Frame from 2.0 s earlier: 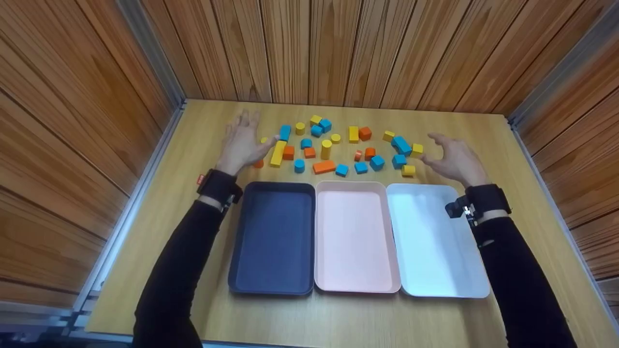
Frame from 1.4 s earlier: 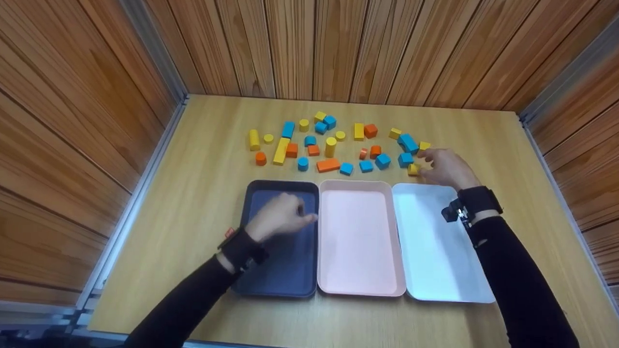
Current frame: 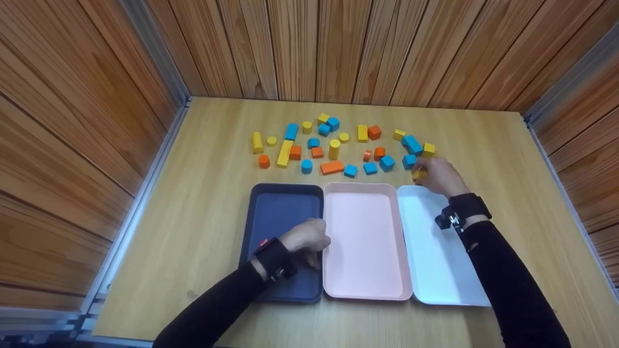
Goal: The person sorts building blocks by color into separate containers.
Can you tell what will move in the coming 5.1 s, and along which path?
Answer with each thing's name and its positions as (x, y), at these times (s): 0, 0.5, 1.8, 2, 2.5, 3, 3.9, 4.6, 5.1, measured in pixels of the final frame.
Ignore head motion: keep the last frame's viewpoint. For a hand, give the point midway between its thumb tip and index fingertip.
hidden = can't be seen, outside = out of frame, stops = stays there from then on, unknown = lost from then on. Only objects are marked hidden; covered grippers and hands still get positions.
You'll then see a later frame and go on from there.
short yellow cylinder block: (419, 175) (418, 164) (375, 204) stops
right hand: (419, 178) (419, 167) (375, 206) (375, 207) (374, 207) (374, 206) (431, 146) (432, 151) (433, 151)

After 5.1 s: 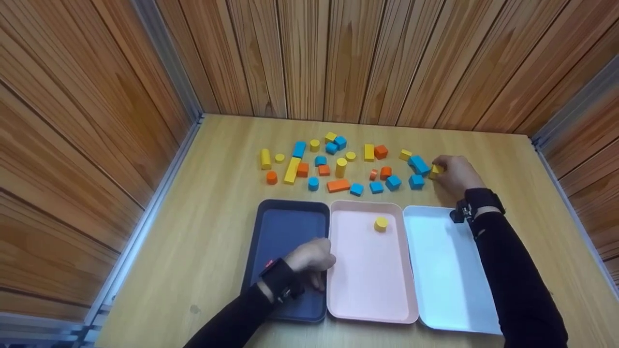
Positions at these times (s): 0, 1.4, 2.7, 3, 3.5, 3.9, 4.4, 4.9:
yellow cube block: (435, 171) (361, 217) (358, 225) stops
right hand: (439, 172) (361, 219) (358, 228) (368, 208) (409, 176) (417, 182) (415, 183) (422, 181)

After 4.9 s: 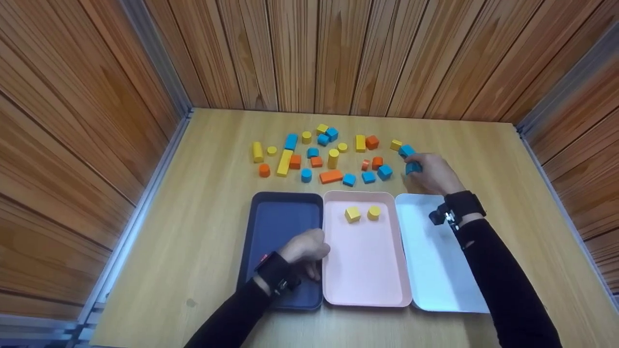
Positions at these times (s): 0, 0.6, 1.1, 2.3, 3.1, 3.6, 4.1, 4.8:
blue cube block: (413, 168) (419, 195) (413, 218) stops
right hand: (413, 170) (415, 197) (410, 222) (406, 218) (417, 158) (414, 152) (409, 153) (409, 154)

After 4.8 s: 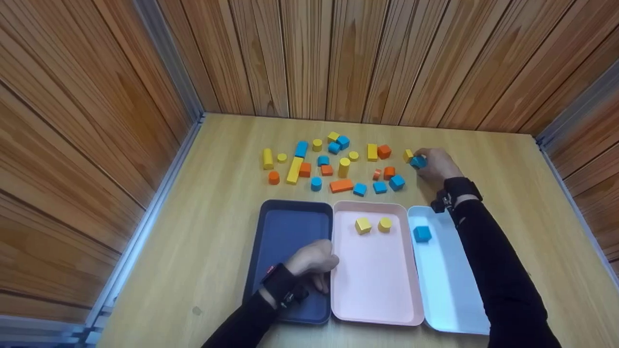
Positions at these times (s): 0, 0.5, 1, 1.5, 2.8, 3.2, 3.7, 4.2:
long blue rectangular block: (419, 162) (435, 166) (445, 189) (450, 231) (445, 237) stops
right hand: (422, 165) (435, 167) (444, 192) (447, 232) (442, 238) (443, 234) (445, 202) (425, 177)

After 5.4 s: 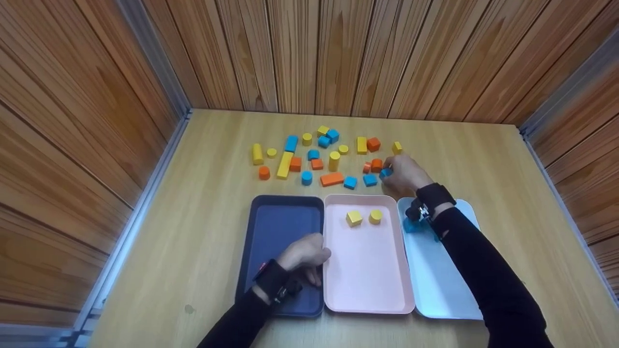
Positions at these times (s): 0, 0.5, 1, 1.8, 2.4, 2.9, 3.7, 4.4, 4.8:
blue cube block: (386, 174) (406, 170) (451, 199) (454, 224) stops
orange cube block: (376, 165) (376, 165) (376, 165) (376, 165) (376, 165) (376, 165) (382, 166) (409, 175) (426, 195)
left hand: (328, 257) (327, 257) (327, 256) (328, 258) (328, 258) (328, 256) (328, 256) (328, 256) (332, 245)
right hand: (387, 178) (408, 172) (449, 198) (454, 225) (452, 206) (402, 165) (383, 171) (408, 175) (422, 193)

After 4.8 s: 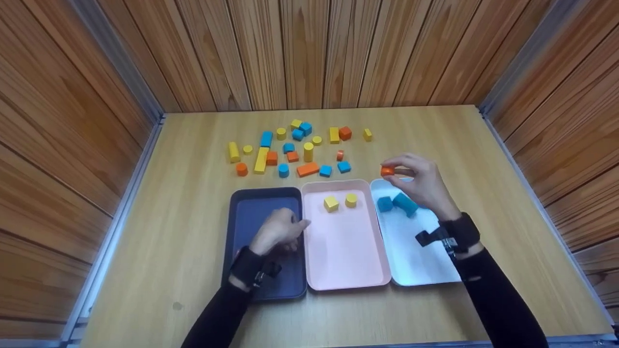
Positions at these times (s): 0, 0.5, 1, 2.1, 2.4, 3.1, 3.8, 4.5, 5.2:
orange cube block: (388, 171) (361, 199) (344, 212) (261, 203) (254, 204) hidden hidden hidden hidden
left hand: (311, 229) (348, 204) (351, 212) (268, 204) (257, 203) (252, 202) (260, 182) (284, 154) (286, 161)
right hand: (388, 172) (363, 203) (348, 217) (379, 238) stops

